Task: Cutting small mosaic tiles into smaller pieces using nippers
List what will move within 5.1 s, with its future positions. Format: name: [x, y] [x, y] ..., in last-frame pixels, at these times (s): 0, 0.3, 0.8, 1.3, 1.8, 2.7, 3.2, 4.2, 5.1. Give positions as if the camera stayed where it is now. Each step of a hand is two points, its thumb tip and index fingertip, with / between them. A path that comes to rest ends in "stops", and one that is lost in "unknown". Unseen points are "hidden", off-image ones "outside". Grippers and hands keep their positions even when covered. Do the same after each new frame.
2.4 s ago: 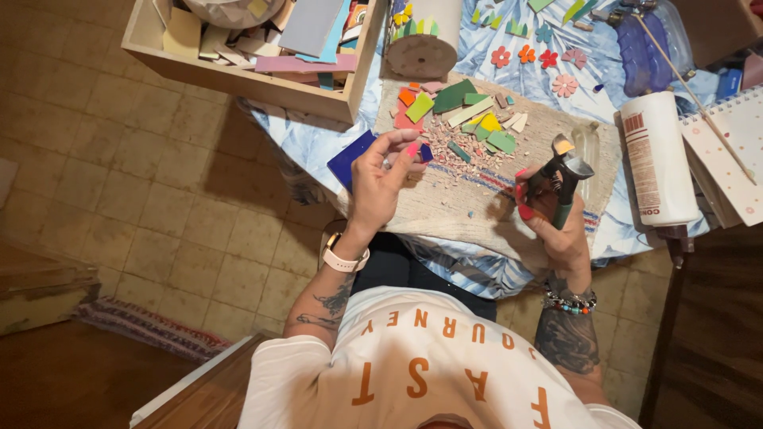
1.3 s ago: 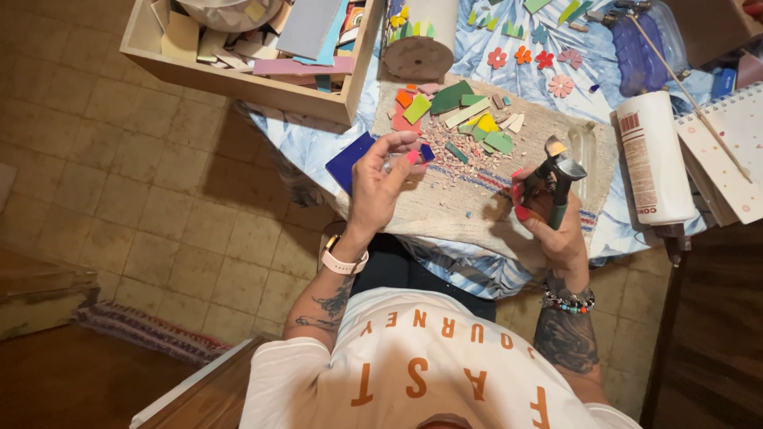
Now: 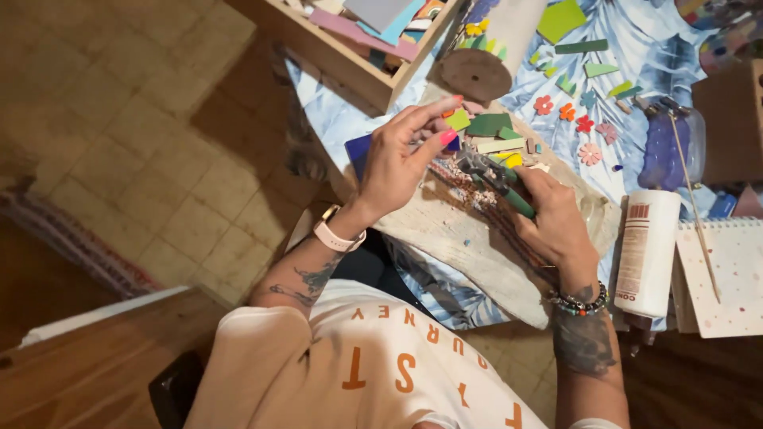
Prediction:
small dark blue tile piece: [452, 143] [460, 149] [467, 147] [463, 152] [464, 152] [462, 154] stops
left hand: [446, 132]/[451, 104] [455, 136]/[460, 126] [460, 140]/[462, 130] [458, 144]/[461, 133] [459, 144]/[462, 134] [459, 146]/[462, 135] [458, 144]/[463, 135] [458, 148]/[463, 140] [456, 151]/[460, 143]

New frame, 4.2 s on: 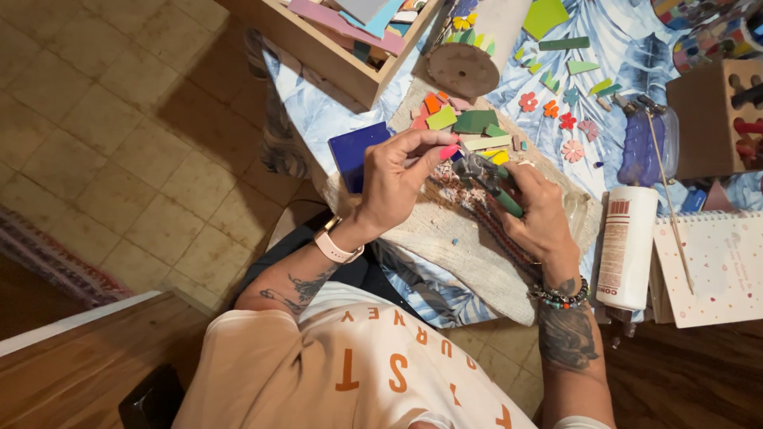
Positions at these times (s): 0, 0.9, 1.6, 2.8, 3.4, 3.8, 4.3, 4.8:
left hand: [448, 146]/[454, 137] [446, 149]/[451, 141] [448, 149]/[452, 141] [450, 146]/[456, 135] [460, 142]/[464, 136] [461, 138]/[467, 133] [465, 139]/[466, 135] [460, 147]/[459, 154]

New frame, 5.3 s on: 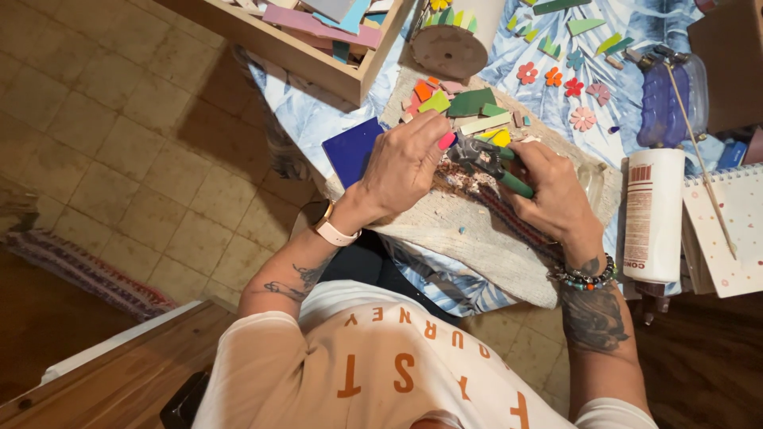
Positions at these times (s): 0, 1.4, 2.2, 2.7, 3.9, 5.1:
small dark blue tile piece: [453, 141] [456, 142] [456, 141] [454, 147] [445, 157] [454, 155]
left hand: [444, 135]/[446, 148] [450, 138]/[447, 146] [446, 135]/[449, 146] [443, 142]/[456, 142] [434, 150]/[459, 144] [446, 154]/[445, 163]

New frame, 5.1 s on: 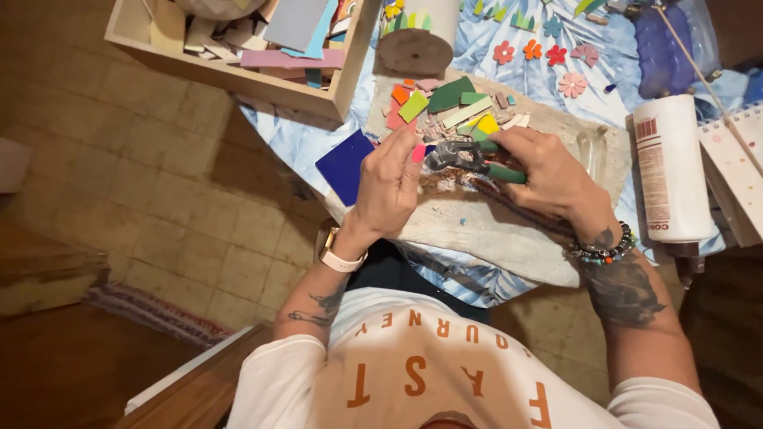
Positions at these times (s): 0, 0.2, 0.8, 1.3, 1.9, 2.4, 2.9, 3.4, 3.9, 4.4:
small dark blue tile piece: [428, 150] [428, 153] [427, 152] [427, 157] [427, 166] [428, 168] [429, 167] [428, 167] [428, 165] [428, 160]
left hand: [418, 151]/[423, 160] [417, 152]/[422, 163] [414, 151]/[420, 164] [417, 156]/[418, 165] [413, 163]/[421, 167] [414, 166]/[423, 170] [417, 165]/[424, 170] [416, 164]/[431, 162] [417, 162]/[434, 156] [422, 155]/[430, 156]

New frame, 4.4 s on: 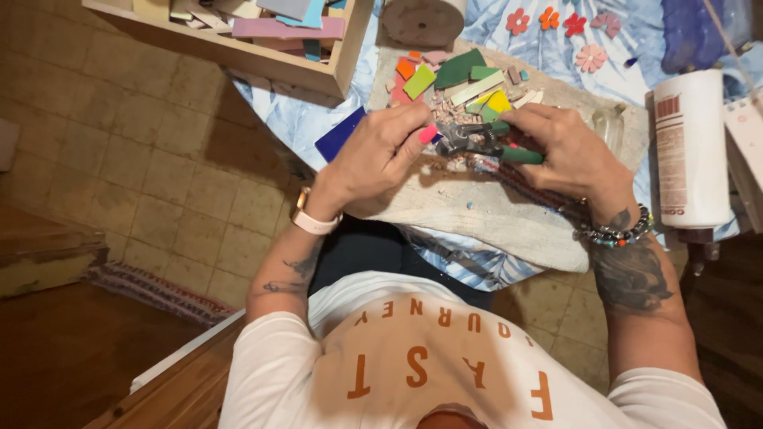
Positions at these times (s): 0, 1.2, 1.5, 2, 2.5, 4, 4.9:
left hand: [429, 133]/[437, 134] [417, 138]/[442, 126] [417, 137]/[439, 121] [412, 139]/[427, 139] [419, 147]/[432, 144] [423, 154]/[439, 147] [422, 130]/[439, 128]
right hand: [510, 162]/[497, 126] [515, 149]/[511, 130] [513, 153]/[500, 124] [514, 154]/[498, 125] [512, 158]/[496, 128] [513, 158]/[501, 136] [514, 147]/[499, 119]

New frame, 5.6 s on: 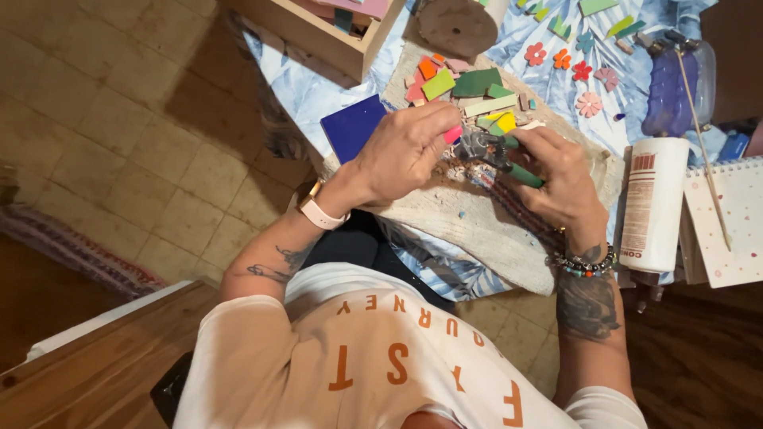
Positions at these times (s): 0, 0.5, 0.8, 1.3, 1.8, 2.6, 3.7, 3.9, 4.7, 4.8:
left hand: [444, 133]/[462, 130] [446, 139]/[466, 131] [446, 140]/[468, 133] [450, 140]/[464, 139] [447, 139]/[460, 138] [447, 133]/[454, 139] stops

